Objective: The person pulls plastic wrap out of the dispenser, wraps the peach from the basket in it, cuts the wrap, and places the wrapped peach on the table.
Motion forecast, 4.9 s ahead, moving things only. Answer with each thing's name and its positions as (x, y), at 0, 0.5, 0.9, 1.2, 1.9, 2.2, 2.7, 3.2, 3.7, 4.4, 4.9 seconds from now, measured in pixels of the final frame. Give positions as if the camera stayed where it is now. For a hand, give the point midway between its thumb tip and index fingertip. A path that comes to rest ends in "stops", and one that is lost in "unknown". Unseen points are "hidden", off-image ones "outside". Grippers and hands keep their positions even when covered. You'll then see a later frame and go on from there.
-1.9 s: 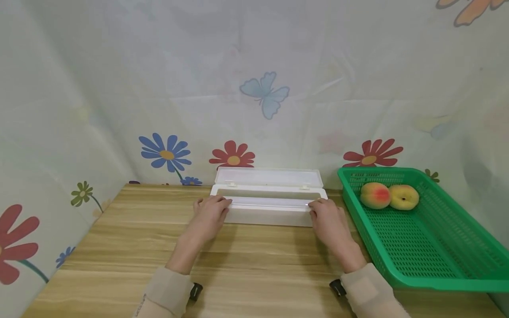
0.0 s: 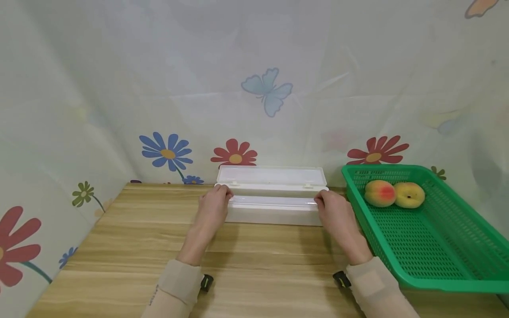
left hand: (236, 195) (237, 195) (238, 195) (238, 192) (236, 190) (235, 187) (234, 185) (233, 183) stops
right hand: (319, 198) (318, 197) (316, 201) (316, 198) (319, 195) (320, 192) (322, 190) (323, 187) (325, 186) (328, 184) (330, 185)

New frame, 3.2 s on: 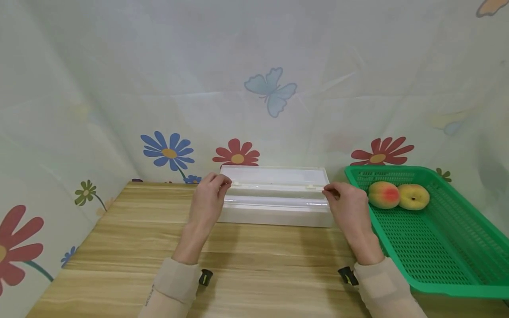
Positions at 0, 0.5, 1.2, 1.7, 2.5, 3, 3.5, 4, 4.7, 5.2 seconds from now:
left hand: (235, 184) (234, 183) (232, 182) (231, 183) (230, 184) (228, 186) (226, 188) (225, 193) (222, 197) (220, 201)
right hand: (326, 189) (328, 187) (331, 186) (333, 186) (338, 190) (341, 193) (345, 196) (348, 200) (351, 203) (353, 207)

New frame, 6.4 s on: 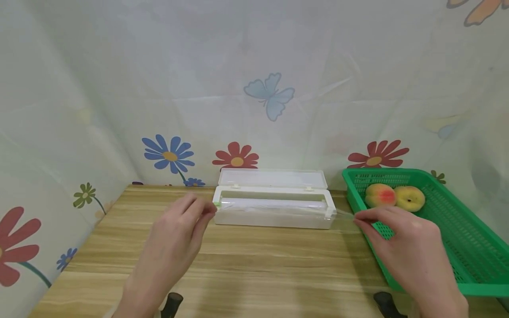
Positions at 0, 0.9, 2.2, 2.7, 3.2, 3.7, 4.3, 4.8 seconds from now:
clear plastic wrap: (280, 208) (280, 220) (277, 233) (276, 240) (274, 245) (274, 249) (274, 253) (274, 253)
left hand: (219, 214) (220, 235) (226, 249) (227, 255) (223, 262) (222, 271) (223, 285) (222, 284)
right hand: (357, 222) (357, 240) (336, 252) (332, 260) (329, 271) (337, 289) (333, 296) (329, 290)

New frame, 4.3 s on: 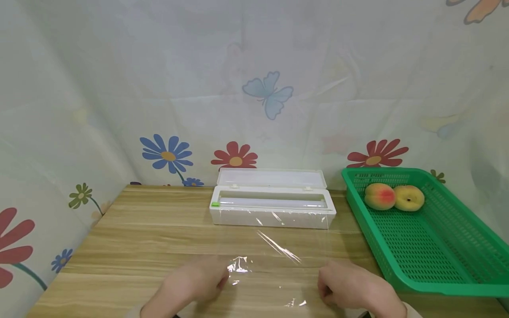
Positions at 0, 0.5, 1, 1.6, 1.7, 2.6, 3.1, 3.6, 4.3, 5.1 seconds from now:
red-blushed peach: (380, 196) (380, 196) (380, 196) (380, 196) (380, 196) (377, 196) (378, 197) (378, 181) (342, 177) (291, 229)
left hand: (222, 286) (220, 285) (224, 284) (226, 282) (226, 282) (232, 277) (232, 276) (236, 273) (240, 269) (244, 269)
right hand: (332, 297) (329, 290) (331, 257) (365, 187) (370, 185) (373, 193) (375, 190) (378, 178) (344, 176) (293, 226)

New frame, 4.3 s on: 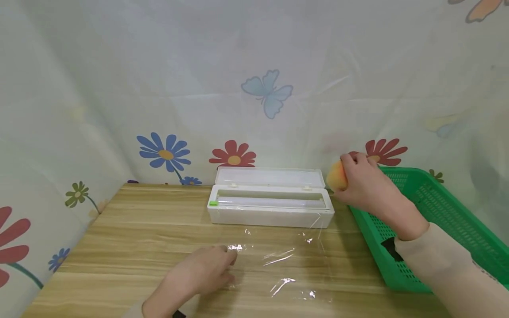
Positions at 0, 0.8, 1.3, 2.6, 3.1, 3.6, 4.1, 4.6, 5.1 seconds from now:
clear plastic wrap: (273, 254) (273, 254) (273, 254) (273, 254) (272, 253) (273, 251) (274, 246) (274, 239) (274, 233)
red-blushed peach: (340, 177) (289, 229) (273, 252) (270, 258) (270, 258) (270, 258) (271, 256) (272, 243) (271, 232)
left hand: (237, 269) (242, 268) (241, 271) (241, 284) (242, 279) (241, 276) (242, 263) (246, 246) (245, 231)
right hand: (342, 176) (291, 226) (274, 250) (296, 272) (304, 290) (309, 286) (310, 268) (311, 245) (306, 231)

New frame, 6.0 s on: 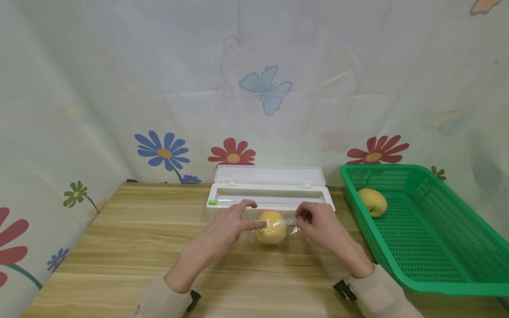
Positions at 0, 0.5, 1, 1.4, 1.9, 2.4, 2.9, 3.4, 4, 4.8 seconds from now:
clear plastic wrap: (272, 227) (273, 224) (275, 222) (275, 221) (272, 219) (268, 216) (268, 216) (270, 214) (271, 210) (265, 204)
red-blushed peach: (271, 228) (272, 226) (270, 224) (271, 222) (269, 220) (267, 217) (267, 217) (269, 213) (270, 210) (267, 203)
left hand: (256, 223) (262, 218) (269, 216) (271, 213) (269, 208) (267, 205) (266, 204) (266, 204) (270, 210) (267, 201)
right hand: (301, 217) (302, 208) (299, 202) (302, 203) (287, 205) (268, 219) (269, 216) (272, 213) stops

